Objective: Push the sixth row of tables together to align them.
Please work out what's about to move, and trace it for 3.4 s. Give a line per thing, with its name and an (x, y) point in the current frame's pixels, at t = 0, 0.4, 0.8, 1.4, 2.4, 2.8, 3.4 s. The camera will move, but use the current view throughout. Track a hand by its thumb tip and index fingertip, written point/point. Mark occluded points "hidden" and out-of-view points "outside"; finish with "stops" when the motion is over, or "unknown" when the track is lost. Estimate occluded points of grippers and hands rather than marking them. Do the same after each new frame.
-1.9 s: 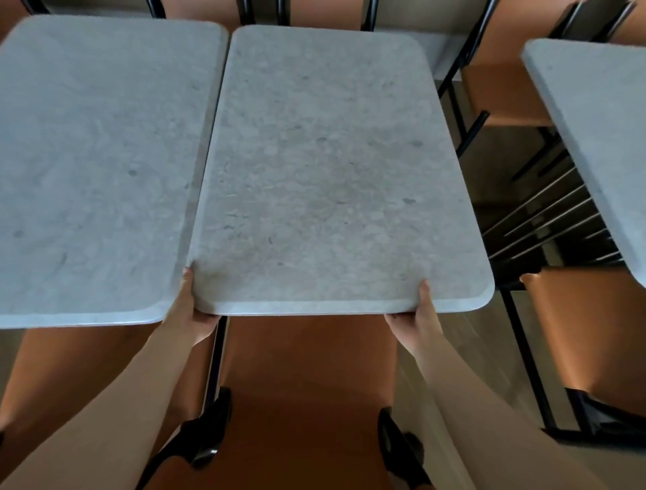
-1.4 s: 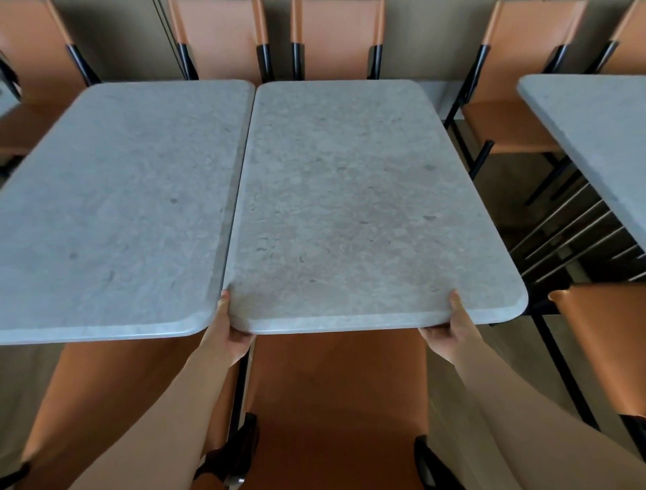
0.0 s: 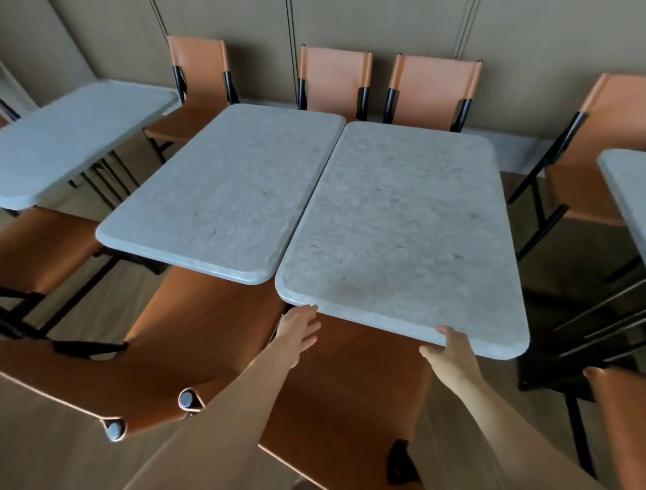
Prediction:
left hand: (316, 311)/(315, 309) (193, 343)/(191, 345) (168, 301)/(181, 301) (147, 268)/(157, 281) (192, 244)/(197, 254) (192, 243)/(196, 253) (190, 251)/(198, 261)
right hand: (424, 350)/(437, 329) (313, 359)/(320, 343) (210, 314)/(221, 311) (204, 266)/(206, 284) (242, 255)/(238, 263) (242, 256)/(239, 262) (241, 262)/(243, 273)

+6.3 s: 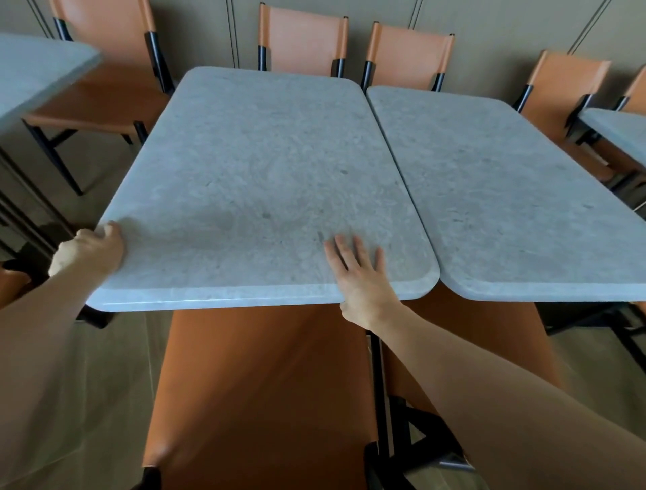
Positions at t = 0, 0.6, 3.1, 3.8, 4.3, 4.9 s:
gray marble-top table: (278, 177) (268, 177) (300, 197) (288, 199) stops
left hand: (108, 227)/(90, 240) (296, 260)/(299, 227) (84, 218)/(125, 215) (170, 134)/(179, 135) (200, 85)/(221, 79) (238, 84)/(263, 81)
right hand: (344, 298)/(331, 237) (401, 303)/(396, 243) (145, 209)/(212, 186) (159, 146)/(217, 178) (198, 138)/(239, 147) (266, 111)/(294, 122)

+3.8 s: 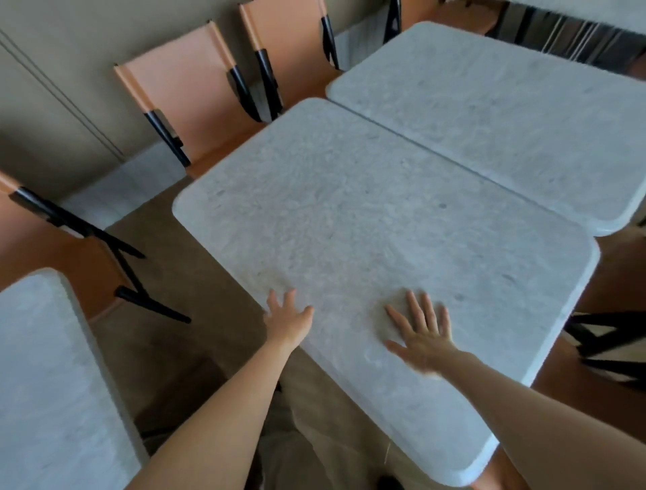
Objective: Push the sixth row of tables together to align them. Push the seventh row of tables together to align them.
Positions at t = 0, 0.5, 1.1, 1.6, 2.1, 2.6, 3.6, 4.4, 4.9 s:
gray marble-top table: (384, 253) (384, 253) (384, 253) (381, 241) (370, 239) (361, 232) (363, 226) stops
left hand: (308, 301)/(293, 291) (245, 228)/(244, 203) (266, 194)/(278, 172) (333, 148)/(339, 130) (335, 154)/(341, 138) (336, 151)/(344, 135) (338, 155)/(341, 158) (502, 305)/(533, 307) unknown
right hand: (382, 334)/(388, 302) (327, 282)/(367, 260) (322, 201)/(353, 192) (348, 165)/(379, 159) (348, 162)/(381, 160) (350, 158)/(383, 157) (349, 201)/(384, 181) (578, 406)/(641, 406) unknown

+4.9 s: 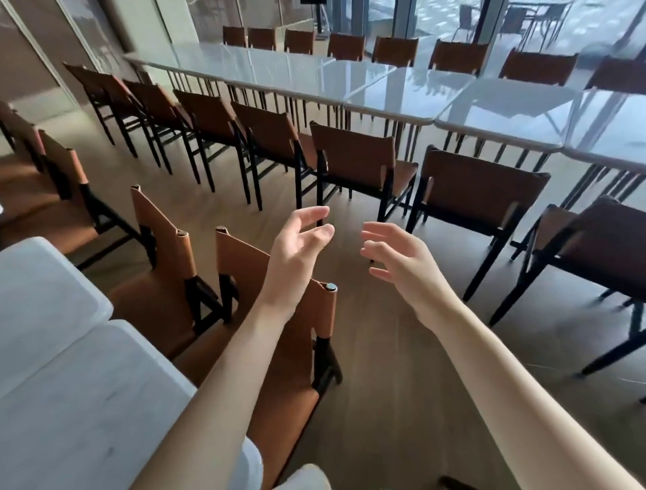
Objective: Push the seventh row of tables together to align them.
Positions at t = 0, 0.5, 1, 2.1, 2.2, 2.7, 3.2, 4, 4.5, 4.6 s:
left hand: (333, 226)/(333, 209) (374, 153)/(375, 147) (348, 94)/(348, 96) (236, 47)/(236, 47) (217, 46)/(216, 47) (139, 52)/(140, 51) (80, 48)/(83, 49) (5, 72)/(8, 73) outside outside
right hand: (367, 240)/(361, 222) (401, 161)/(392, 151) (370, 98)/(361, 93) (246, 41)/(239, 40) (226, 40)/(219, 40) (150, 39)/(145, 39) (89, 37)/(85, 37) (11, 58)/(7, 60) outside outside

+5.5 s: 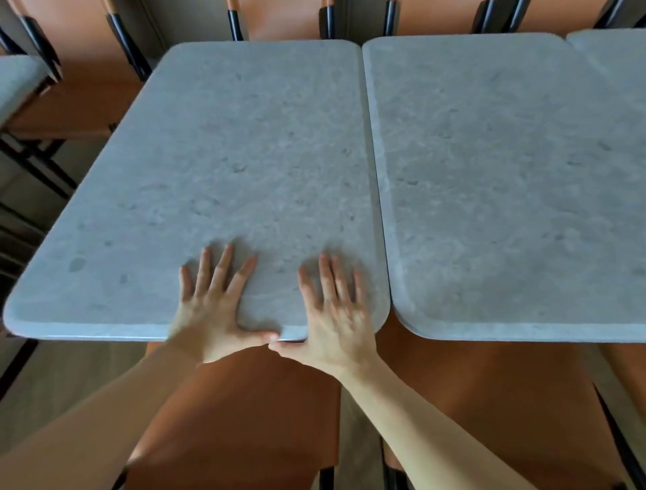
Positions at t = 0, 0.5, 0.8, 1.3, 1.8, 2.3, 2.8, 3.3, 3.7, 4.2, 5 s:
gray marble-top table: (227, 182) (221, 186) (217, 189) (222, 191) (225, 188) (224, 183) (242, 166) stops
left hand: (278, 338)/(252, 256) (231, 352)/(240, 269) (228, 355)/(240, 273) (226, 353)/(242, 273) (230, 347)/(245, 268) (228, 297)/(248, 267) (267, 308)/(253, 275) unknown
right hand: (271, 348)/(306, 277) (259, 349)/(309, 282) (258, 350)/(306, 282) (262, 346)/(308, 280) (263, 340)/(308, 272) (265, 339)/(306, 273) (260, 326)/(302, 262) outside unknown

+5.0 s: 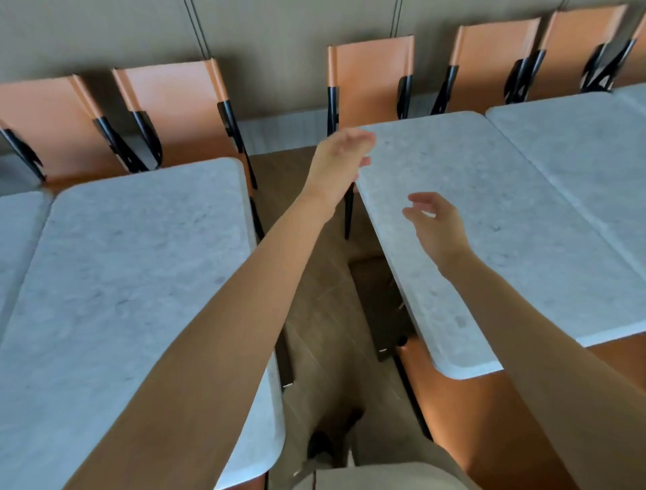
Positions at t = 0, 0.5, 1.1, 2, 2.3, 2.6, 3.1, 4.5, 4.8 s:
gray marble-top table: (495, 227) (495, 227) (495, 227) (495, 227) (495, 227) (495, 227) (482, 207) (596, 180) (596, 180)
left hand: (373, 138)/(377, 139) (468, 55)/(470, 58) (570, 124)/(574, 131) (416, 146)/(420, 143) (427, 133)/(440, 126) (457, 138)/(469, 129) (484, 143)/(493, 139) outside unknown
right hand: (408, 208)/(408, 198) (468, 156)/(468, 149) (580, 185)/(582, 179) (430, 181)/(449, 195) (449, 169)/(472, 181) (481, 158)/(507, 163) (483, 166)/(505, 176) outside unknown

